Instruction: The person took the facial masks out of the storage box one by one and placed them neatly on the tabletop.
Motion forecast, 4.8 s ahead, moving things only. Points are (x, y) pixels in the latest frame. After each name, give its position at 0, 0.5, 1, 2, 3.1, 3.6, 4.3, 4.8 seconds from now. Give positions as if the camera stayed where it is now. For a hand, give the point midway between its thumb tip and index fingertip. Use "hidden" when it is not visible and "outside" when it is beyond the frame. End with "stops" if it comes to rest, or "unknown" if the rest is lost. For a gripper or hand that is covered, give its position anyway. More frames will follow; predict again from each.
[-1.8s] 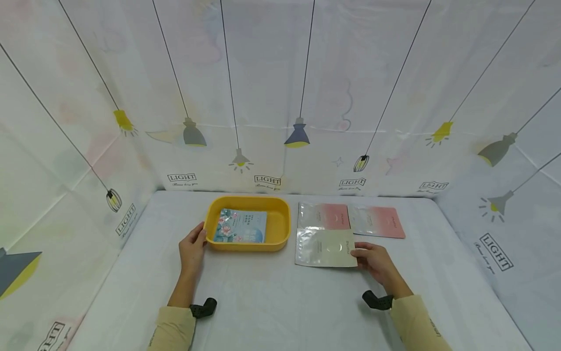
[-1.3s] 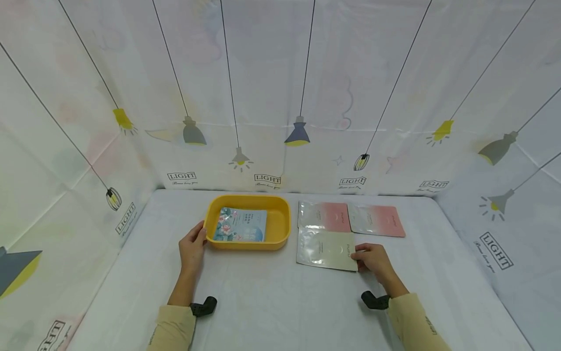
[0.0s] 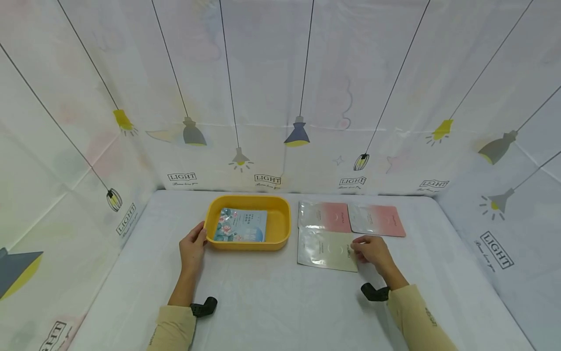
right hand: (358, 244) (351, 231) (335, 216) (286, 209) (270, 223) (267, 223) (264, 220) (261, 219)

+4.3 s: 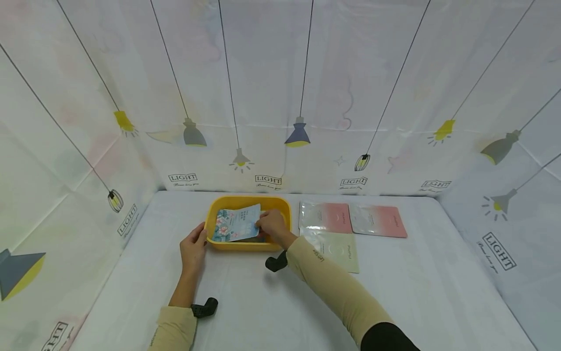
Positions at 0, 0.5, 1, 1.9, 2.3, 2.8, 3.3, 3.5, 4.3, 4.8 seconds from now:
blue floral facial mask packet: (237, 224) (236, 223) (239, 221) (245, 215) (256, 207) (276, 195) (296, 194) (302, 197) (337, 209) (354, 222)
right hand: (264, 221) (262, 220) (264, 216) (275, 208) (285, 201) (305, 193) (325, 193) (333, 195) (367, 207) (384, 220)

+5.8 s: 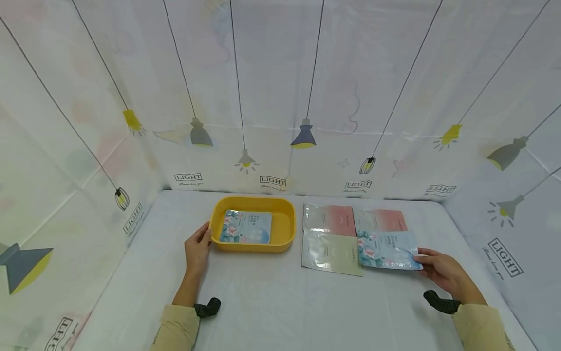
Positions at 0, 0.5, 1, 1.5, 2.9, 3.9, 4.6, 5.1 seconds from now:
right hand: (418, 251) (419, 257) (419, 259) (423, 261) (369, 233) (334, 209) (300, 204) (282, 211)

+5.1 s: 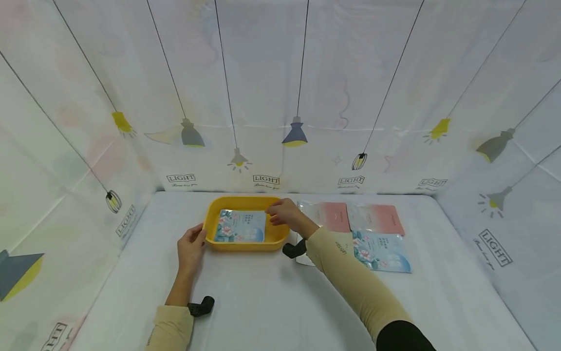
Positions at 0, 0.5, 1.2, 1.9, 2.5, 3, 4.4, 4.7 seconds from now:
blue floral facial mask packet: (240, 226) (240, 226) (238, 225) (235, 224) (237, 223) (238, 220) (261, 215) (269, 214)
right hand: (275, 209) (267, 224) (266, 221) (262, 218) (263, 216) (263, 213) (287, 206) (296, 207)

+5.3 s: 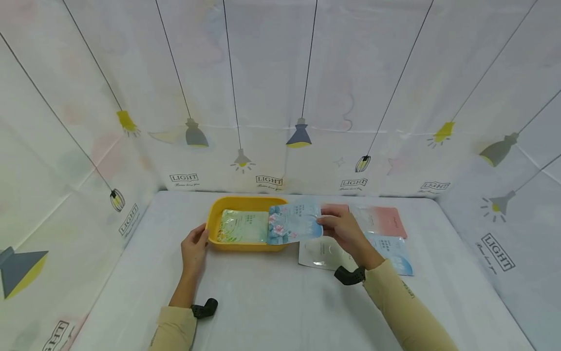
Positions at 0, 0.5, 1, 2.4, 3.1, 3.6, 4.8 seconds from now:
blue floral facial mask packet: (295, 222) (318, 236) (328, 263) (333, 288) (329, 289) stops
right hand: (322, 213) (349, 228) (359, 252) (363, 288) (366, 275) (360, 257) (334, 223)

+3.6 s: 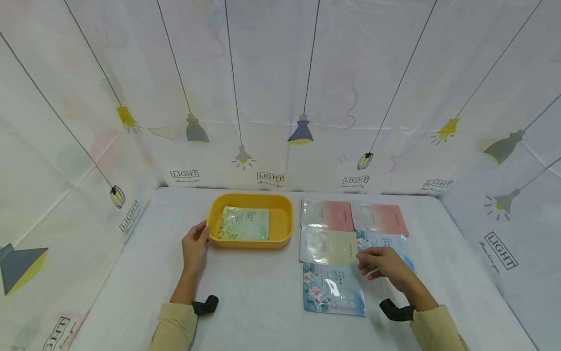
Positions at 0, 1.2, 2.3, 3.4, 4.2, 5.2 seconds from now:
right hand: (362, 255) (335, 221) (290, 208) (270, 220) (271, 220) (267, 218)

